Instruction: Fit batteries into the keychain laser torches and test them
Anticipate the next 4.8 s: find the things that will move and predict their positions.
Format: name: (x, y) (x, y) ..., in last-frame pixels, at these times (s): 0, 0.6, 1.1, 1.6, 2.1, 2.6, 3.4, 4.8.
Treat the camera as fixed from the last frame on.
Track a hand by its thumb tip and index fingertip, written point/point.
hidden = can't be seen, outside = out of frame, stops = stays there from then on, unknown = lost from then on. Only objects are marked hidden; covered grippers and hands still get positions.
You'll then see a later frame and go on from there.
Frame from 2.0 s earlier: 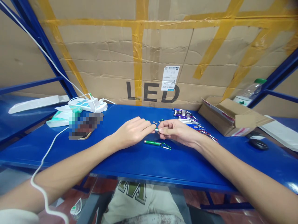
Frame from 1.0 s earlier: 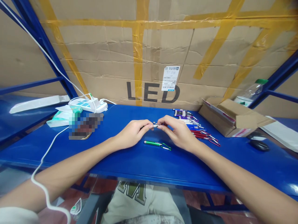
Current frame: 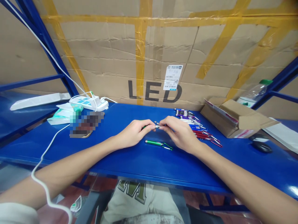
left hand: (156, 126)/(156, 131) (156, 126)/(157, 129) (154, 128)/(155, 125) (154, 128)/(155, 125) (154, 125)/(156, 126) (154, 129)/(156, 125) (156, 127)/(157, 129) (158, 125)/(156, 130)

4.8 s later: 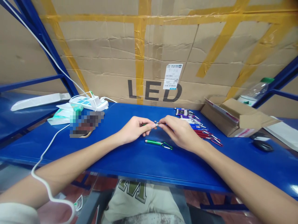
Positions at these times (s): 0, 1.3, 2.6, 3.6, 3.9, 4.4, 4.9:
green carabiner clip: hidden (164, 126) (160, 121) (160, 120) (160, 120) (161, 119) (163, 126)
left hand: (158, 125)/(155, 130) (152, 125)/(151, 125) (152, 126)/(153, 123) (153, 126)/(156, 126) (153, 125)/(157, 126) (151, 122)/(154, 120) (152, 127)/(152, 125)
right hand: (161, 126)/(158, 128) (167, 127)/(169, 130) (161, 121)/(159, 123) (160, 122)/(160, 125) (161, 122)/(157, 124) (162, 120)/(159, 123) (167, 125)/(165, 128)

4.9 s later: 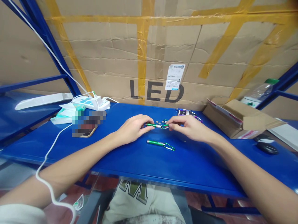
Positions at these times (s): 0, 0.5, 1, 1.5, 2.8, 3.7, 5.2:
green laser torch: (153, 125) (158, 136) (158, 138) stops
green laser torch: hidden (145, 121) (145, 121) (145, 121) (142, 122) (150, 124) (155, 129)
green carabiner clip: (165, 126) (169, 137) (169, 139) stops
silver torch end cap: (159, 126) (162, 136) stops
left hand: (154, 127)/(154, 125) (155, 136)/(157, 135) (156, 138)/(157, 137) (155, 140)/(156, 138) (144, 123)/(146, 121) (153, 128)/(155, 125) (159, 133)/(159, 129)
right hand: (169, 126)/(167, 129) (173, 138)/(181, 142) (174, 141)/(179, 146) (171, 141)/(180, 145) (165, 128)/(158, 128) (165, 129)/(163, 131) (164, 128)/(162, 119)

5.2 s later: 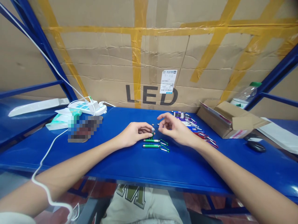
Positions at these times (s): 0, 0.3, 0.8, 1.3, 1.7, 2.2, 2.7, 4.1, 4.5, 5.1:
green laser torch: (150, 131) (151, 132) (151, 133) (151, 132) (151, 132) (147, 126) (147, 126) (150, 131) stops
left hand: (154, 136)/(154, 131) (154, 137)/(156, 133) (154, 137)/(155, 135) (154, 137)/(156, 134) (154, 135)/(155, 133) (150, 129)/(150, 126) (151, 130)/(150, 126) (153, 134)/(154, 132) stops
right hand: (159, 130)/(157, 121) (157, 133)/(153, 118) (155, 132)/(152, 120) (155, 133)/(152, 120) (157, 127)/(154, 120) (160, 130)/(149, 124) (160, 131)/(153, 130) (155, 129)/(152, 122) (155, 130)/(152, 123) (158, 125)/(154, 121)

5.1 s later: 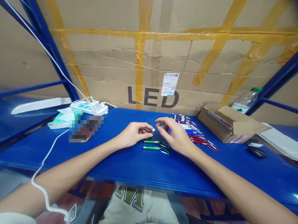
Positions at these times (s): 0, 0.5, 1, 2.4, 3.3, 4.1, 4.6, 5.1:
green laser torch: (152, 132) (147, 127) (138, 134) (141, 144) (147, 112) (151, 123) (153, 126) (154, 127)
silver button battery: hidden hidden hidden hidden hidden (162, 127) (157, 123) (156, 124)
left hand: (153, 136)/(155, 132) (149, 130)/(150, 126) (140, 137)/(138, 132) (143, 144)/(140, 138) (149, 113)/(148, 111) (152, 126)/(153, 123) (156, 129)/(157, 126) (156, 130)/(157, 126)
right hand: (159, 127)/(155, 123) (163, 128)/(155, 123) (163, 129)/(155, 126) (163, 130)/(157, 129) (163, 130)/(159, 129) (163, 130)/(160, 125) (159, 124)/(157, 116) (157, 125)/(156, 117)

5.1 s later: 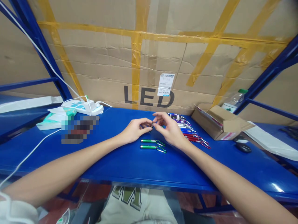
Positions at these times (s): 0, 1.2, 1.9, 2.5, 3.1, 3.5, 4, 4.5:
right hand: (154, 124)/(153, 116) (164, 125)/(160, 125) (158, 123)/(155, 121) (156, 125)/(154, 122) stops

